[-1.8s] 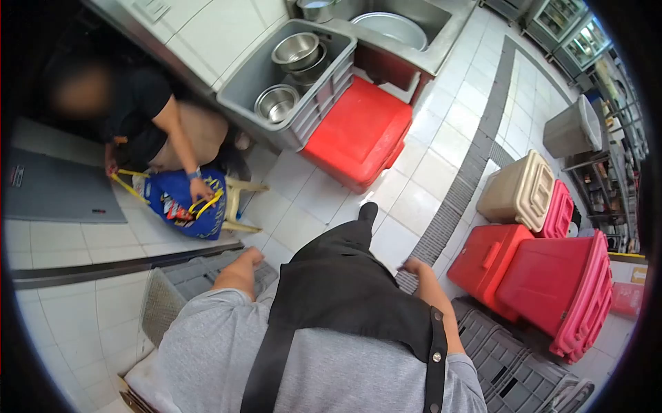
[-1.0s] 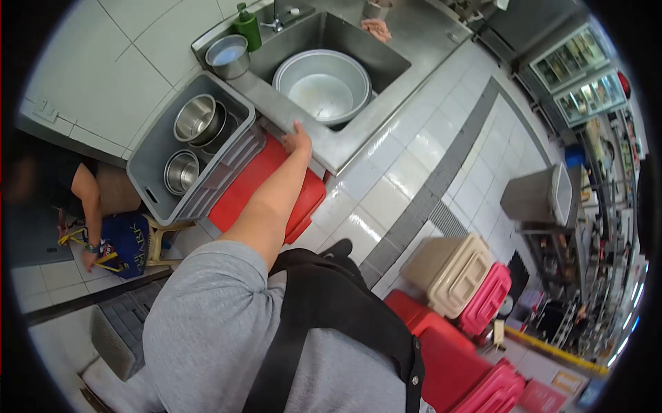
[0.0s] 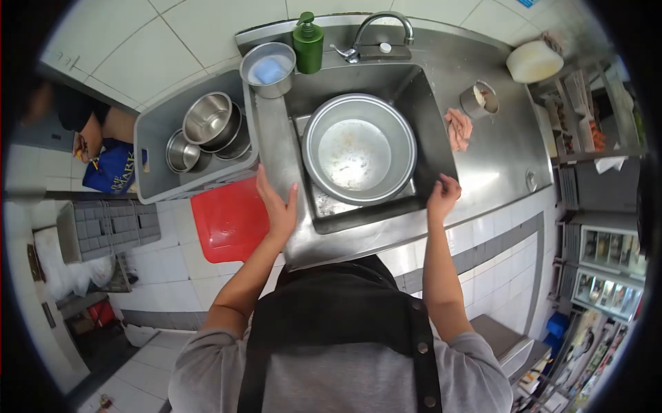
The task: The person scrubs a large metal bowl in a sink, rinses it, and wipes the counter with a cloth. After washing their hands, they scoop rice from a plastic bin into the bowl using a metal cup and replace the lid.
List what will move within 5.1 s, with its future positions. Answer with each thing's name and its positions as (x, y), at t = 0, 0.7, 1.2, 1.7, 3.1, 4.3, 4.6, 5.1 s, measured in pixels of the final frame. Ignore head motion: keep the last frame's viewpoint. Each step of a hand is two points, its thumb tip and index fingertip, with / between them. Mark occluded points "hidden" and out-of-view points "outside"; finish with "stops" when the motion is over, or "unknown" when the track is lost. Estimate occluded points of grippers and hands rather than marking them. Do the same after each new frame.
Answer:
large metal bowl: (359, 149) (359, 149) (359, 149) (359, 149) (359, 149) (363, 151) (394, 137) (350, 157)
chrome gooseneck faucet: (376, 23) (376, 23) (376, 23) (364, 32) (373, 26) stops
left hand: (295, 186)/(261, 170) (382, 188)/(371, 168) (348, 192)/(334, 179) (377, 197)/(364, 184) (399, 37)/(410, 41) (324, 186)/(324, 189) (334, 170)/(333, 174) (254, 164)/(255, 178)
right hand: (438, 183)/(442, 175) (419, 68)/(430, 50) (368, 116)/(361, 91) (343, 81)/(335, 68) (417, 68)/(430, 54) (404, 124)/(405, 119) (447, 105)/(448, 102) (435, 119)/(437, 137)

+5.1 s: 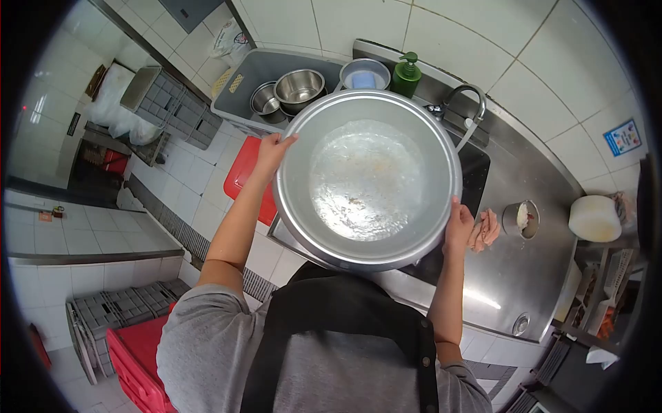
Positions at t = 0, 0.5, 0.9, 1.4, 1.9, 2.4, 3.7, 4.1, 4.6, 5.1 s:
large metal bowl: (367, 180) (356, 178) (359, 177) (351, 174) (355, 177) stops
blue sponge: (363, 81) (363, 81) (363, 81) (356, 80) (362, 117) (327, 176) (294, 182) (396, 156) (376, 160) (370, 153)
left hand: (298, 136)/(292, 146) (291, 127)/(281, 139) (300, 121)/(282, 127) (297, 120)/(280, 130) (298, 121)/(283, 130) (296, 132)/(284, 129) (300, 118)/(285, 129) (300, 132)/(288, 127) stops
right hand: (457, 198)/(450, 214) (436, 205)/(436, 225) (408, 114)/(420, 112) (360, 92)/(355, 80) (361, 115)/(372, 100) (335, 167)/(333, 161) (303, 185)/(301, 178) (395, 166)/(394, 163) (381, 164)/(378, 161) (367, 157)/(366, 152)

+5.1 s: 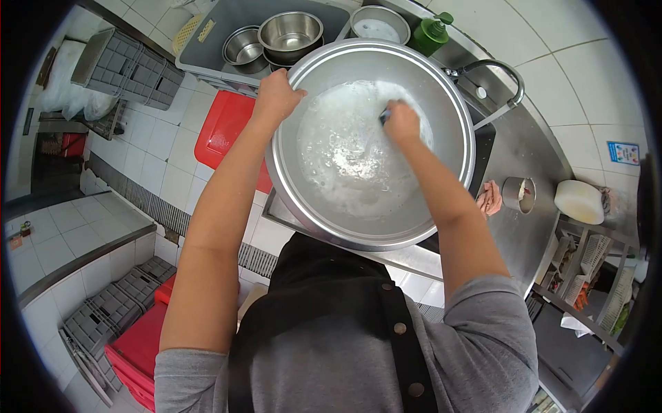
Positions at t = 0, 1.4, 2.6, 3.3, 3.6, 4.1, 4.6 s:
blue sponge: (386, 117) (357, 152) (321, 180) (378, 47) (429, 67) (408, 227) (405, 43)
left hand: (304, 92)/(289, 82) (302, 93)/(288, 81) (311, 73)/(287, 82) stops
right hand: (382, 121)/(380, 115) (359, 154)/(353, 145) (329, 191)/(318, 181) (383, 48)/(392, 36) (431, 76)/(442, 65) (417, 234)/(429, 218) (415, 51)/(423, 43)

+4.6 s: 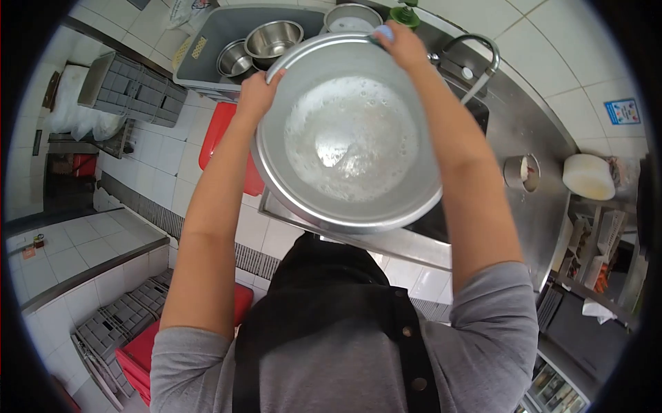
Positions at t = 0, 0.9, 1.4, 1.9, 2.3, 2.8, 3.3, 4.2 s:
large metal bowl: (350, 133) (351, 130) (352, 128) (358, 129) (361, 130) (385, 138) (467, 166) (416, 123)
blue sponge: (383, 35) (403, 101) (412, 143) (350, 28) stops
left hand: (285, 69)/(267, 83) (286, 75)/(269, 82) (285, 74)/(268, 83) (288, 74)/(267, 83) (290, 73)/(267, 83) (346, 59)/(313, 62) (408, 94)/(386, 97) (491, 43)/(480, 42)
right hand: (381, 36)/(390, 28) (423, 134)/(427, 127) (408, 133)/(394, 138) (444, 61)/(439, 56) (481, 64)/(467, 54) (451, 156)/(451, 150) (538, 191)/(542, 188) (430, 147)/(417, 145)

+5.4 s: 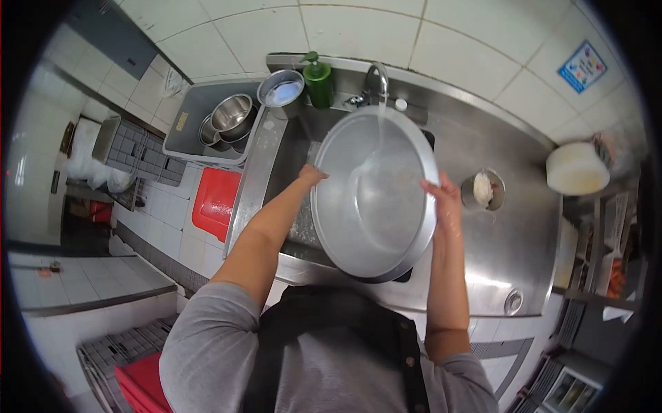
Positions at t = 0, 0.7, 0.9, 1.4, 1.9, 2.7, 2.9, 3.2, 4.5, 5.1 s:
large metal bowl: (374, 193) (375, 191) (393, 191) (362, 187) (308, 161) (353, 188) (355, 186) (352, 182) (341, 184) (383, 161)
left hand: (329, 174)/(317, 167) (388, 123)/(384, 117) (359, 131)/(353, 131) (272, 151)/(287, 159) (295, 144)/(292, 136) (330, 156)/(324, 158) (332, 154)/(327, 155) (338, 154)/(333, 155) (261, 181)/(262, 171) (311, 160)/(306, 153)
right hand: (422, 183)/(427, 184) (429, 187)/(429, 196) (452, 185)/(448, 185) (468, 174)/(456, 178) (375, 158)/(367, 162) (349, 114)/(338, 115) (333, 124)/(327, 118) (347, 136)/(344, 133) (412, 168)/(418, 165) (453, 178)/(455, 187)

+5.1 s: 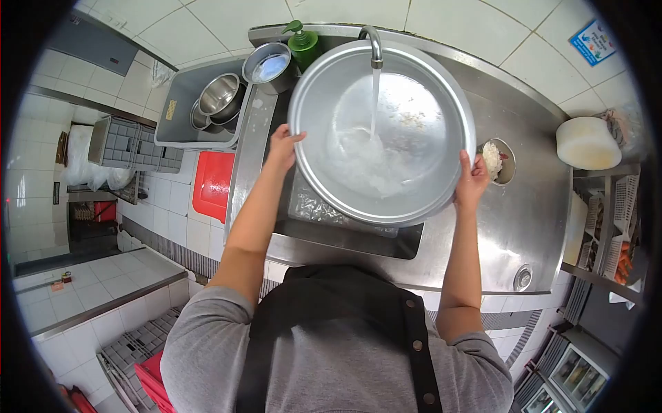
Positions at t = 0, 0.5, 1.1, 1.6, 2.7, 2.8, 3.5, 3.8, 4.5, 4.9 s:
large metal bowl: (382, 132) (311, 141) (330, 151) (381, 180) (416, 170) (409, 172) (309, 143) (344, 142) (349, 135) (343, 154)
left hand: (305, 135)/(299, 129) (274, 106)/(266, 100) (400, 54)/(385, 58) (291, 153)/(295, 154) (365, 137)/(351, 127) (348, 137)/(339, 133) (239, 138)/(235, 130) (275, 178)/(269, 175) (297, 135)/(297, 133) (286, 141)/(290, 138)
right hand: (460, 150)/(462, 160) (380, 141)/(376, 153) (329, 179)/(328, 187) (466, 155)/(462, 155) (462, 172)/(483, 180) (464, 154)/(481, 162) (394, 115)/(395, 128) (398, 98)/(418, 107) (375, 187)/(387, 182) (382, 221)/(398, 232)

